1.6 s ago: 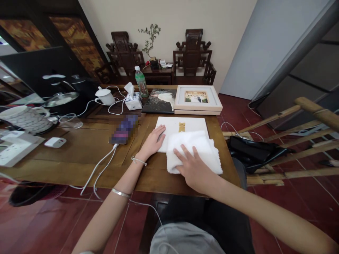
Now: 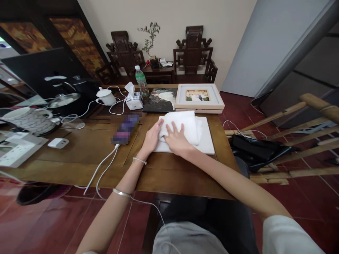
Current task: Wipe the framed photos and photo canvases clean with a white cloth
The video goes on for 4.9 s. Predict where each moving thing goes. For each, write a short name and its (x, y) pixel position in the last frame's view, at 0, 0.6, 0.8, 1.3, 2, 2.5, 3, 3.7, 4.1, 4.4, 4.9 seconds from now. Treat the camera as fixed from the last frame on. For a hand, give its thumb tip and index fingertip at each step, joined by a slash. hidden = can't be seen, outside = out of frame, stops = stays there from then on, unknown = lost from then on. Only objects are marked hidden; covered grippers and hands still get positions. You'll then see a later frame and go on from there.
white cloth: (181, 127) (192, 131) (186, 120) (191, 116) (212, 146) (202, 117) (214, 154) (202, 117) (212, 151) (204, 134) (189, 116)
left hand: (158, 125)/(164, 120) (169, 134)/(171, 129) stops
right hand: (169, 142)/(165, 138) (187, 141)/(180, 143) (178, 126)/(172, 126) (181, 119)/(178, 121) (214, 161)/(201, 159) (204, 119)/(195, 121) (219, 169)/(203, 168) (203, 122)/(192, 121) (218, 166)/(203, 167) (213, 144)/(200, 146) (186, 117)/(179, 120)

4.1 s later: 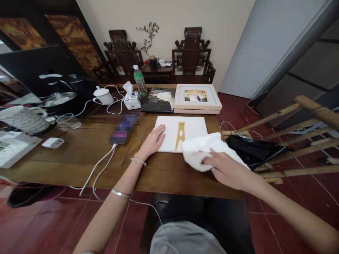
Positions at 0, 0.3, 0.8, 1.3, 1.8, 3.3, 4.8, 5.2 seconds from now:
white cloth: (210, 151) (202, 135) (188, 116) (190, 152) (187, 121) (179, 145) (214, 148) (205, 126)
left hand: (166, 135)/(168, 128) (166, 135)/(168, 128) (166, 134)/(168, 128) (165, 134)/(168, 128) (163, 134)/(168, 128) (158, 127)/(164, 121) (166, 135)/(169, 129) (166, 135)/(169, 130)
right hand: (216, 166)/(201, 167) (211, 144)/(198, 146) (185, 117)/(178, 120) (186, 166)/(176, 166) (182, 127)/(172, 125) (171, 161)/(167, 163) (219, 161)/(204, 161) (210, 133)/(200, 134)

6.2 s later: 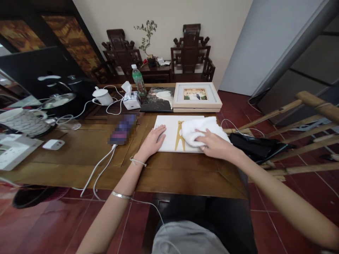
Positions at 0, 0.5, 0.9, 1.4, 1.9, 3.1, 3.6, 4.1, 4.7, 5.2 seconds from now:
white cloth: (203, 132) (201, 119) (209, 150) (192, 121) (191, 147) (187, 137) (186, 137) (187, 129) (178, 147) (183, 121)
left hand: (166, 135)/(169, 129) (165, 135)/(168, 129) (165, 135)/(168, 129) (165, 135)/(168, 129) (166, 135)/(168, 129) (163, 135)/(167, 127) (163, 135)/(167, 127) (164, 134)/(167, 127) (157, 127)/(162, 121) (166, 135)/(170, 129)
right hand: (204, 145)/(193, 144) (192, 123)/(190, 123) (203, 163)/(198, 163) (190, 133)/(177, 128) (183, 162)/(172, 160) (182, 148)/(170, 143) (177, 153)/(169, 149) (183, 141)/(172, 137) (169, 167)/(163, 166) (174, 128)/(168, 127)

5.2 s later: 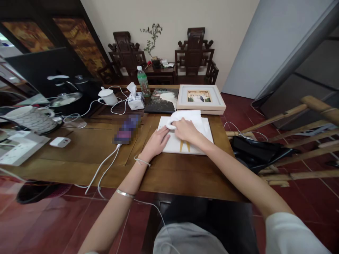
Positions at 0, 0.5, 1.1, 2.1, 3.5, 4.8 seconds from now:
white cloth: (186, 123) (186, 117) (216, 153) (214, 148) (205, 134) (191, 130)
right hand: (177, 129)/(172, 128) (175, 119)/(173, 122) (219, 170)/(203, 168) (217, 161)/(202, 161) (205, 143)/(191, 138) (181, 143)/(175, 139)

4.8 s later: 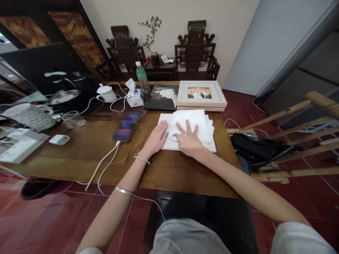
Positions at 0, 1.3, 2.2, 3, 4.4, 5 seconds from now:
white cloth: (191, 127) (187, 144) (189, 114) (211, 135) (203, 121) (190, 141)
right hand: (181, 140)/(175, 136) (179, 159)/(174, 161) (181, 116)/(177, 119) (213, 147)/(202, 147) (193, 123)/(185, 121) (183, 154)/(173, 152)

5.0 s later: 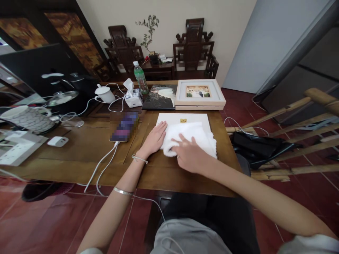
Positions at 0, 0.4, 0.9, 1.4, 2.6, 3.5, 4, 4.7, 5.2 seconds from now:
white cloth: (189, 140) (189, 119) (189, 147) (189, 121) (178, 142) (167, 113) (206, 117) (206, 121) (206, 122)
left hand: (166, 132)/(169, 124) (166, 132)/(169, 124) (165, 132)/(169, 124) (166, 132)/(169, 124) (157, 122)/(163, 117) (167, 131)/(170, 127) stops
right hand: (182, 154)/(171, 151) (181, 130)/(173, 126) (175, 165)/(171, 163) (178, 129)/(172, 125) (170, 161)/(165, 161) (158, 118)/(157, 121) (207, 121)/(198, 122) (209, 129)/(200, 132) (209, 130)/(199, 131)

